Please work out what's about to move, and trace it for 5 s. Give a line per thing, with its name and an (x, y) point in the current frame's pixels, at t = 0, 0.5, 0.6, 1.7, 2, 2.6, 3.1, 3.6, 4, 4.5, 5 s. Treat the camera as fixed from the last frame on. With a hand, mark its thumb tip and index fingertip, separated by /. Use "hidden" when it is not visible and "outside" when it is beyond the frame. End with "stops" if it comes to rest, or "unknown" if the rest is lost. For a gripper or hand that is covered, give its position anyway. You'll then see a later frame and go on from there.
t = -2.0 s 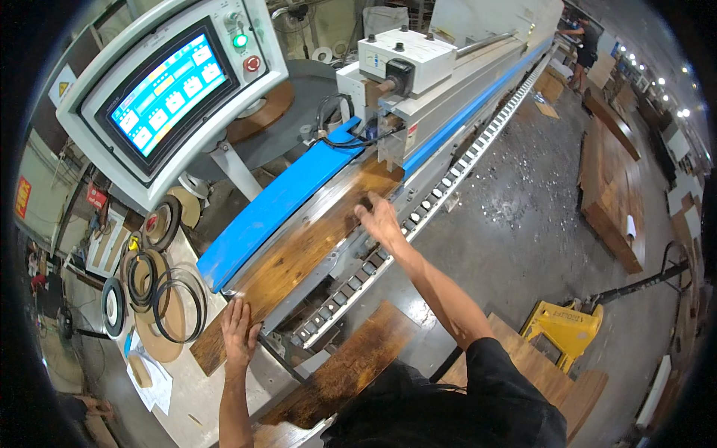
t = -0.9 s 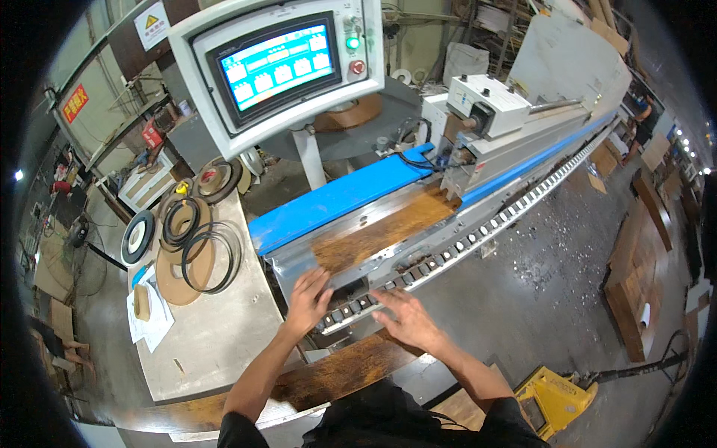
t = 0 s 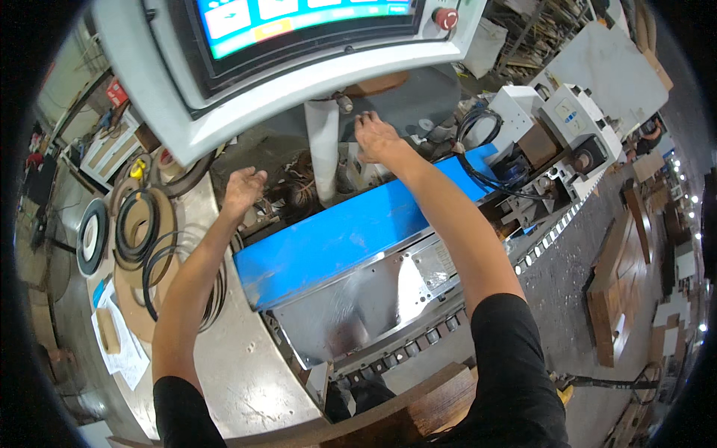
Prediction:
long brown wood-grain plank: (392, 423) (392, 423) (392, 423) (392, 423) (392, 423) outside (285, 444) (289, 363) (279, 336) (275, 317) (298, 301)
left hand: (264, 172)/(262, 172) (276, 125)/(274, 131) (281, 125)/(279, 128) (286, 126)/(286, 124) (216, 174)/(216, 168) outside outside (218, 434)/(209, 407) (219, 399)/(215, 365) (245, 373)/(247, 353) (313, 336)/(320, 319)
right hand: (360, 156)/(362, 119) (348, 144)/(333, 122) (356, 145)/(342, 116) (374, 148)/(357, 135) (367, 154)/(364, 135) (373, 446)/(338, 428) (356, 440)/(324, 442) (397, 326)/(442, 303) (399, 291)/(435, 279) (399, 268)/(421, 274) (431, 249)/(449, 262)

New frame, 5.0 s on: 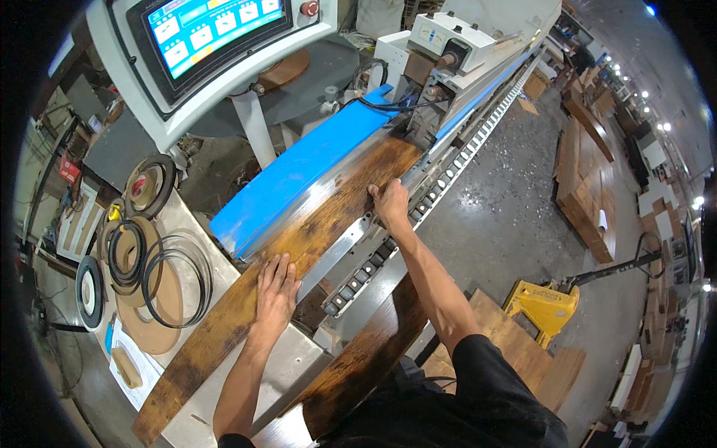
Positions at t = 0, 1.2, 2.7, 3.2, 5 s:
long brown wood-grain plank: (278, 263) (298, 244) (340, 208) (371, 187) hidden
long brown wood-grain plank: (330, 392) (330, 392) (330, 392) (330, 392) (275, 372)
left hand: (298, 284)/(297, 264) (271, 302)/(265, 283) (318, 255)/(308, 238) (337, 281)/(330, 258) (247, 446)/(223, 418)
right hand: (372, 183)/(391, 190) (351, 214)/(369, 197) (402, 294)/(407, 275) (401, 294)/(407, 275) (365, 286)/(398, 260)

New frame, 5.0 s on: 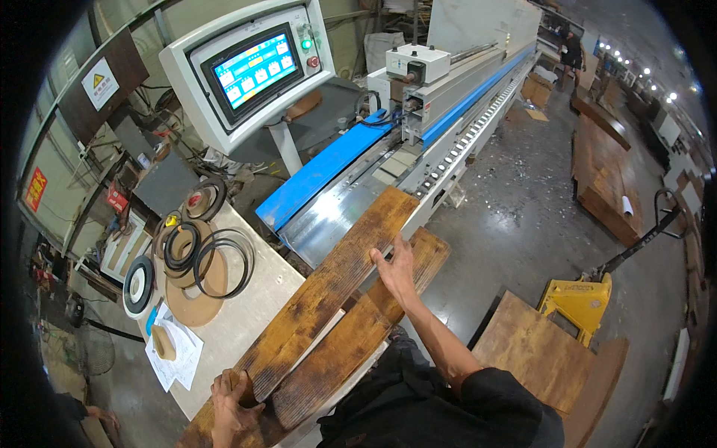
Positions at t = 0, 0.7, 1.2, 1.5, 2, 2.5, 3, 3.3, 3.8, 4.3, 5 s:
long brown wood-grain plank: (297, 319) (284, 282) (274, 277) (276, 270) (293, 257) (316, 224) (325, 215) (323, 211) (334, 210) (343, 200) (346, 201)
left hand: (263, 409)/(245, 374) (254, 360)/(242, 325) (289, 300)/(283, 278) (307, 274)/(302, 258) (323, 261)/(318, 242) (363, 223)/(357, 206) (342, 259)/(335, 238) (355, 238)/(351, 219) (311, 277)/(302, 256) (345, 240)/(339, 220) (297, 387)/(277, 366)
right hand: (373, 252)/(402, 234) (352, 224)/(376, 210) (350, 217)/(377, 210) (349, 218)/(376, 210) (366, 204)/(384, 203) (381, 164)/(390, 156) (317, 153)/(310, 152) (312, 159)/(306, 160) (312, 156)/(308, 158) (322, 171)/(316, 163) (376, 330)/(366, 299)

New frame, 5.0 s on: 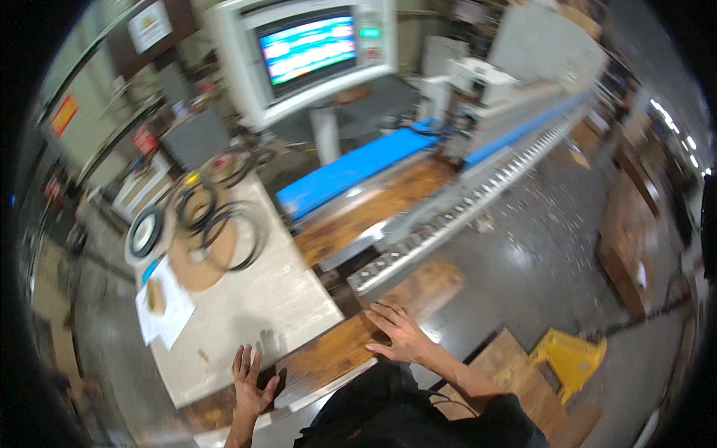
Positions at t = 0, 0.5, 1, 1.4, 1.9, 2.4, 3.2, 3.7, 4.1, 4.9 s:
large grey round turntable disc: (361, 110) (361, 110) (361, 110) (361, 110) (361, 110) (361, 110) (361, 110) (361, 110) (334, 107) (330, 106)
left hand: (275, 378)/(262, 353) (275, 442)/(252, 431) outside (139, 442)/(140, 440) (136, 407)/(137, 403) (140, 324)/(143, 320) (167, 203)/(172, 204) (226, 123)/(232, 124) (287, 87)/(293, 90) (338, 76)/(343, 82)
right hand: (369, 347)/(368, 314) (280, 415)/(262, 403) outside outside (131, 433)/(126, 422) (119, 374)/(123, 366) (137, 211)/(142, 206) (222, 144)/(236, 156) (284, 123)/(293, 138) (272, 128)/(275, 137)

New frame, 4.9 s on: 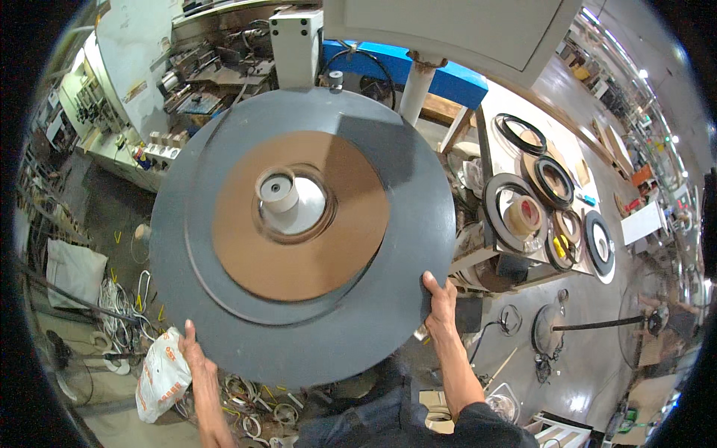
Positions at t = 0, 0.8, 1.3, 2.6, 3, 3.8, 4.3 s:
large grey round turntable disc: (303, 230) (283, 226) (286, 225) (287, 176) stops
left hand: (191, 320)/(192, 319) (176, 301)/(189, 294) (177, 288)/(183, 286) (486, 341)/(482, 338) (602, 325)/(595, 330) (613, 195)/(609, 195) (574, 127)/(568, 125)
right hand: (427, 273)/(426, 266) (407, 345)/(403, 337) (355, 355)/(369, 351) (540, 357)/(536, 353) (581, 342)/(577, 341) (596, 215)/(593, 215) (591, 171)/(589, 172)

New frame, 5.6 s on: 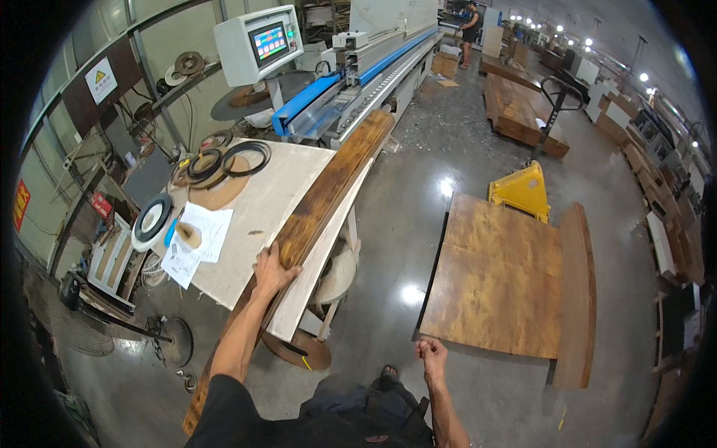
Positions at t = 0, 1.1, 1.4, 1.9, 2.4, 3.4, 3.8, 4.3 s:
long brown wood-grain plank: (297, 233) (293, 195) (289, 184) (292, 193) (295, 200) (303, 169) stops
left hand: (299, 271)/(272, 243) (270, 242)/(250, 212) (260, 228)/(248, 198) (265, 214)/(258, 192) (319, 142)/(315, 134) (341, 117)/(337, 110) (311, 146)/(305, 137) (278, 194)/(270, 176)
right hand: (420, 341)/(419, 338) (348, 117)/(354, 112) (334, 117)/(337, 117) (335, 120)/(343, 120) (334, 116)/(345, 117) (349, 103)/(351, 102) (337, 111)/(337, 111) (350, 105)/(351, 105)

